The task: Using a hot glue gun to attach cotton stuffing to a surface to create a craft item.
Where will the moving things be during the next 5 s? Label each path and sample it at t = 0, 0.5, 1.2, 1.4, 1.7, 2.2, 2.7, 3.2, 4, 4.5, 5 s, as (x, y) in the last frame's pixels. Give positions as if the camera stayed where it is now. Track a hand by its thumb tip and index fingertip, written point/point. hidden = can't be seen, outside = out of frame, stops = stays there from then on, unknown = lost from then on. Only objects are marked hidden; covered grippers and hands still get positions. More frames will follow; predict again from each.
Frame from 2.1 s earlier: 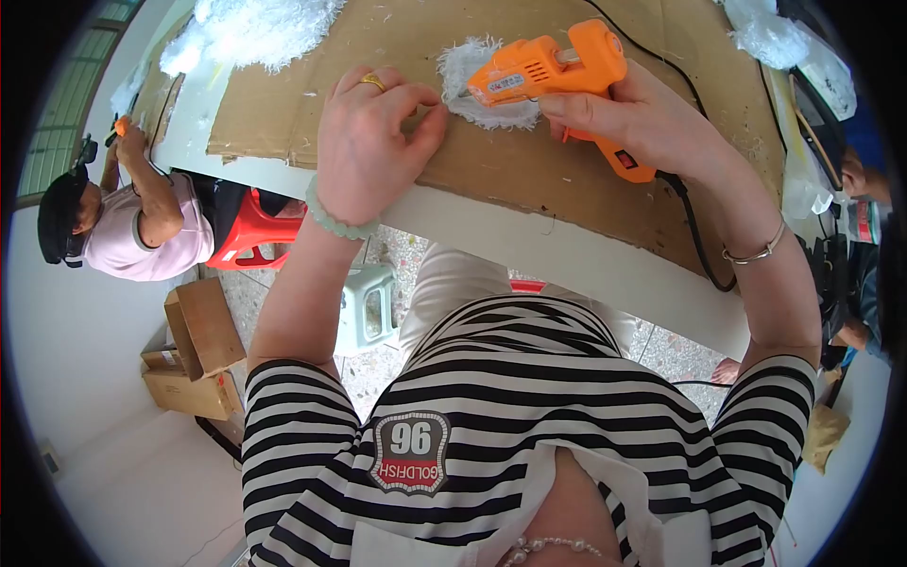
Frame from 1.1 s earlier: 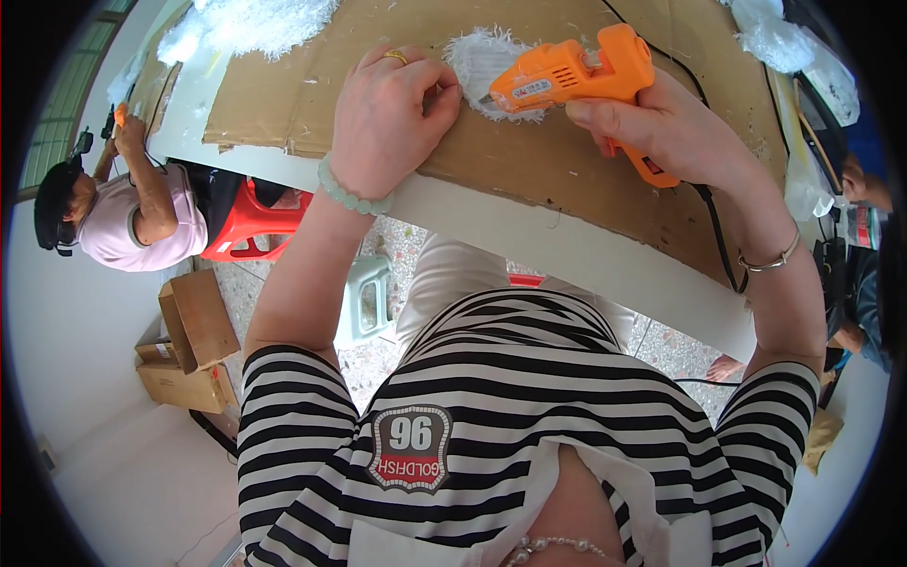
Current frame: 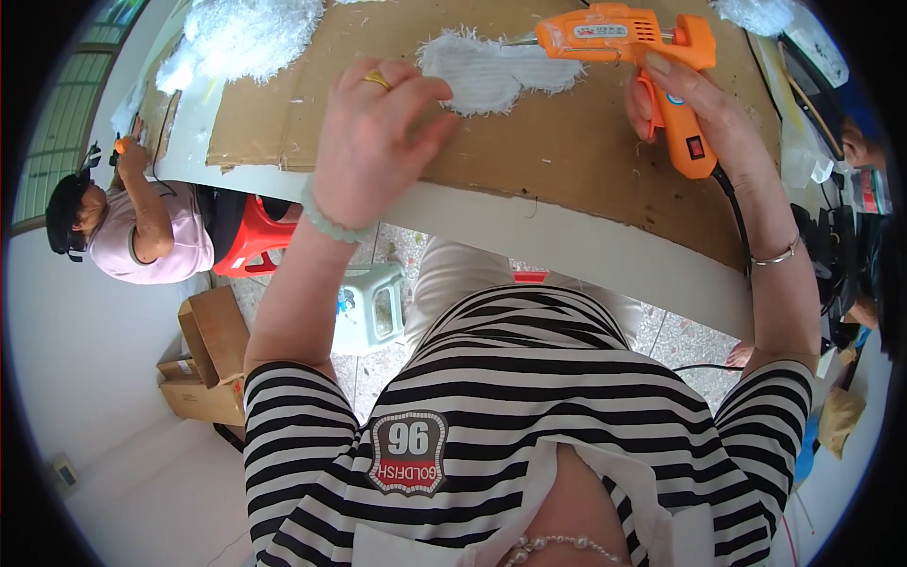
orange hot glue gun: (645, 45) (638, 44) (611, 50) (608, 50) (604, 52) (597, 60) (642, 39) (669, 40) (671, 40) (648, 33) (572, 8)
fluffy white fabric piece: (496, 69) (503, 61) (498, 48) (498, 48) (495, 46) (490, 49) (510, 58) (519, 57) (507, 58) (497, 56) (489, 62)
left hand: (441, 112)/(441, 96) (454, 100)/(469, 93) (479, 83)/(483, 65) (479, 82)/(480, 76) (477, 84)/(479, 78) (474, 85)/(473, 85) (465, 65)/(471, 62) (482, 85)/(484, 72) (470, 38)/(462, 40) (445, 111)/(430, 92) (450, 104)/(455, 96)
right hand: (653, 55)/(656, 111) (637, 55)/(633, 89) (593, 77)/(600, 81) (592, 75)/(600, 83) (588, 78)/(606, 91) (580, 87)/(604, 105) (628, 58)/(621, 75) (654, 42)/(639, 65) (646, 19)/(617, 40) (646, 45)/(628, 73) (563, 28)/(572, 36)

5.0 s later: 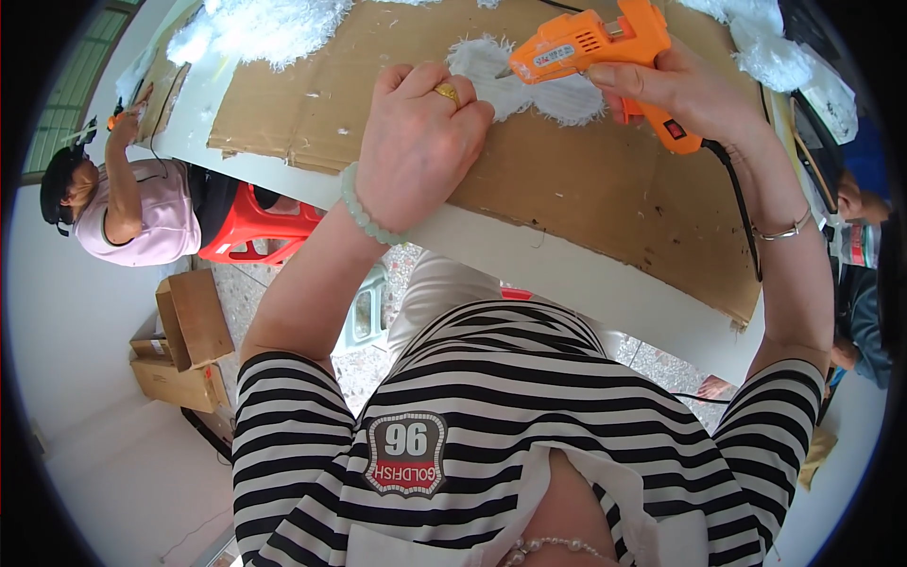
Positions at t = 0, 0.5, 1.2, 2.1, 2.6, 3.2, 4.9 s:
orange hot glue gun: (609, 50) (582, 68) (570, 71) (657, 58) (624, 46) (622, 44) (616, 40)
fluffy white fabric piece: (517, 88) (486, 91) (478, 90) (520, 89) (514, 77) stops
left hand: (471, 123)/(479, 116) (448, 162)/(467, 140) (442, 171)/(467, 145) (462, 110)/(464, 105) (467, 79)/(468, 80) (424, 68)/(416, 59) (448, 13)/(447, 7)
right hand: (598, 69)/(603, 75) (567, 101)/(569, 101) (555, 112)/(533, 102) (641, 81)/(635, 99) (605, 2)/(585, 12) (597, 13)/(575, 36) (597, 21)/(565, 38)

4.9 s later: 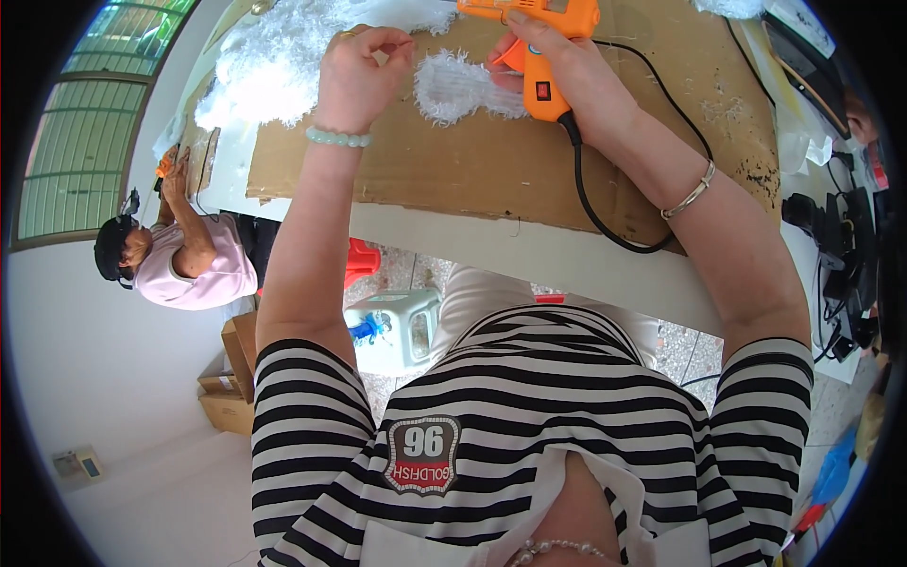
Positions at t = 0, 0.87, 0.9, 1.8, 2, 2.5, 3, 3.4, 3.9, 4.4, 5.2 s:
orange hot glue gun: (543, 26) (541, 19) (542, 18) (664, 47) (647, 83) (638, 85) (638, 87) (628, 94) (612, 95) (601, 76) (662, 38)
fluffy white fabric piece: (468, 88) (468, 88) (468, 88) (503, 88) (503, 87) (504, 88) (506, 88) (505, 87) (504, 87) (495, 90) (524, 88)
left hand: (408, 50)/(406, 45) (433, 56)/(433, 50) (434, 56)/(434, 49) (490, 117)/(487, 100) (491, 118)/(490, 101) (490, 117)/(490, 95) (478, 112)/(491, 101) (477, 112)/(490, 101) (472, 109)/(490, 92) (459, 99)/(476, 71) (520, 118)/(514, 97)
right hand: (514, 16)/(500, 41) (516, 12)/(499, 46) (516, 10)/(500, 44) (650, 54)/(634, 69) (629, 114)/(622, 102) (618, 115)/(620, 106) (618, 121)/(627, 117) (610, 133)/(624, 126) (597, 131)/(606, 126) (585, 106)/(599, 113) (644, 39)/(644, 82)

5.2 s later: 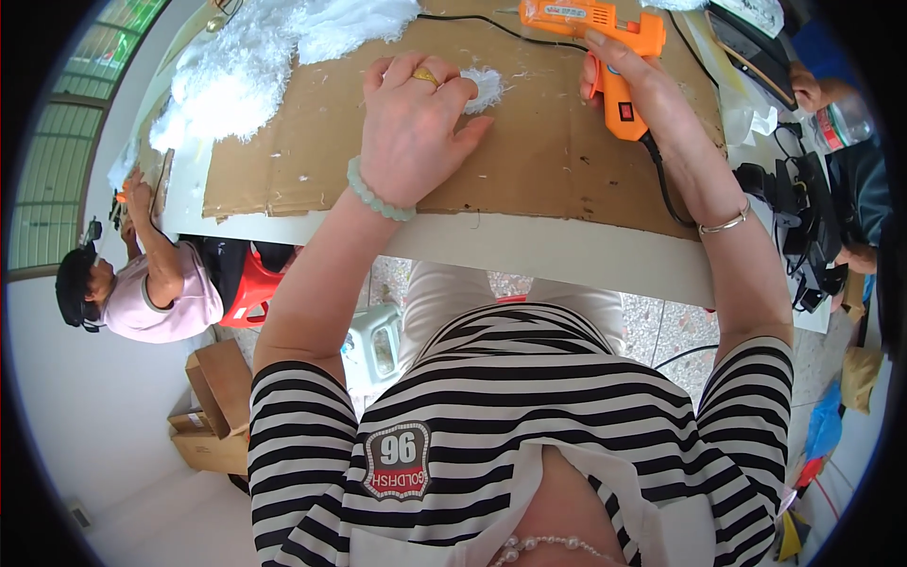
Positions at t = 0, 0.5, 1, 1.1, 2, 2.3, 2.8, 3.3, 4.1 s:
fluffy white fabric piece: (475, 88) (470, 81) (469, 94) (468, 96) (440, 92) (435, 93) (443, 93) (439, 90) (454, 89)
left hand: (472, 117)/(466, 96) (461, 93)/(454, 93) (451, 87)/(476, 82) (447, 85)/(466, 88) (415, 96)/(423, 105) (396, 91)/(410, 83) (439, 120)/(450, 92) (429, 100)/(425, 97) (447, 88)/(437, 85)
right hand: (590, 33)/(590, 73) (578, 25)/(566, 48) (576, 28)/(552, 36) (575, 29)/(553, 37) (576, 27)/(560, 39) (577, 26)/(568, 44) (578, 25)/(570, 45) (577, 28)/(569, 48) (577, 32)/(559, 44)

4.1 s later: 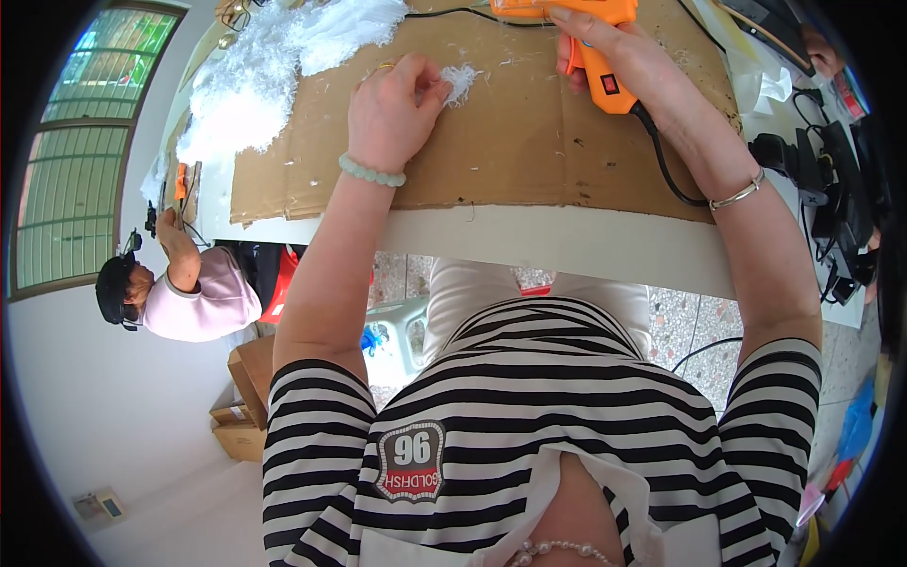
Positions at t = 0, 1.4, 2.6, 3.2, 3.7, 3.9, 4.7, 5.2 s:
fluffy white fabric piece: (448, 84) (424, 92) (430, 85) (440, 84) (440, 84) (418, 95) (433, 94) (412, 90)
left hand: (442, 84)/(431, 81) (399, 90)/(400, 75) (420, 96)/(415, 74) (445, 88)/(417, 75) (445, 87)/(422, 65) (424, 70)/(415, 60) (455, 75)/(441, 71) (368, 44)/(367, 36)
right hand: (556, 10)/(542, 25) (556, 7)/(565, 45) stops

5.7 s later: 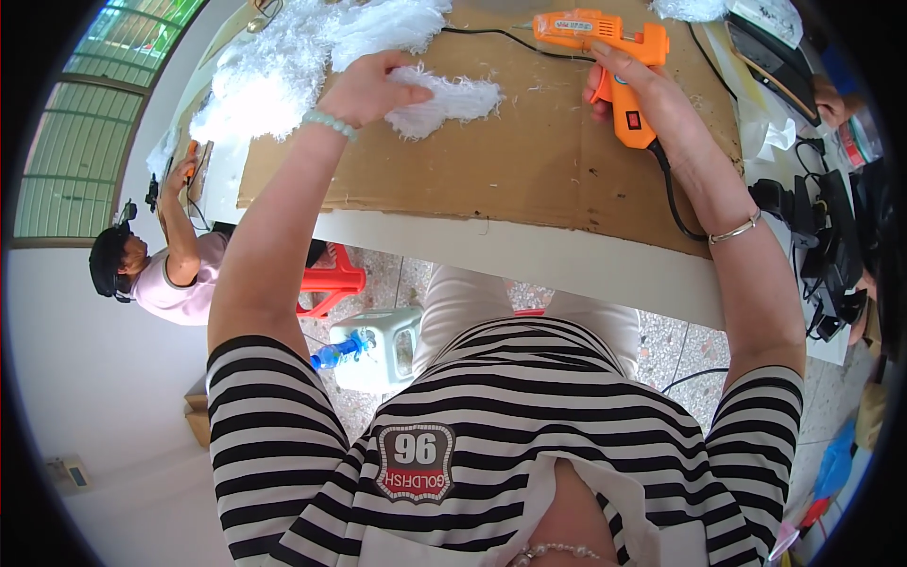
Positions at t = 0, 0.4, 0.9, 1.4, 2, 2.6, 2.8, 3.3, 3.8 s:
orange hot glue gun: (615, 43) (630, 31) (615, 36) (631, 39) (633, 40) (636, 40) (640, 44) stops
fluffy white fabric piece: (439, 101) (487, 97) (512, 114) (525, 134) (544, 145) (537, 120) (420, 77) (209, 32) hidden
left hand: (426, 94)/(406, 69) (466, 86)/(451, 72) (478, 108)/(460, 94) (462, 110)/(471, 101) (481, 141)/(495, 126) (482, 143)/(492, 120) (379, 111)/(385, 90) (190, 51)/(193, 54) (222, 58)/(230, 53)
right hand: (598, 46)/(593, 79) (603, 47)/(580, 38) (584, 56)/(562, 44) (579, 81)/(568, 35) (591, 83)/(580, 38) (612, 50)/(595, 25) (625, 36)/(598, 33) (622, 44)/(600, 39) (620, 46)/(598, 43)

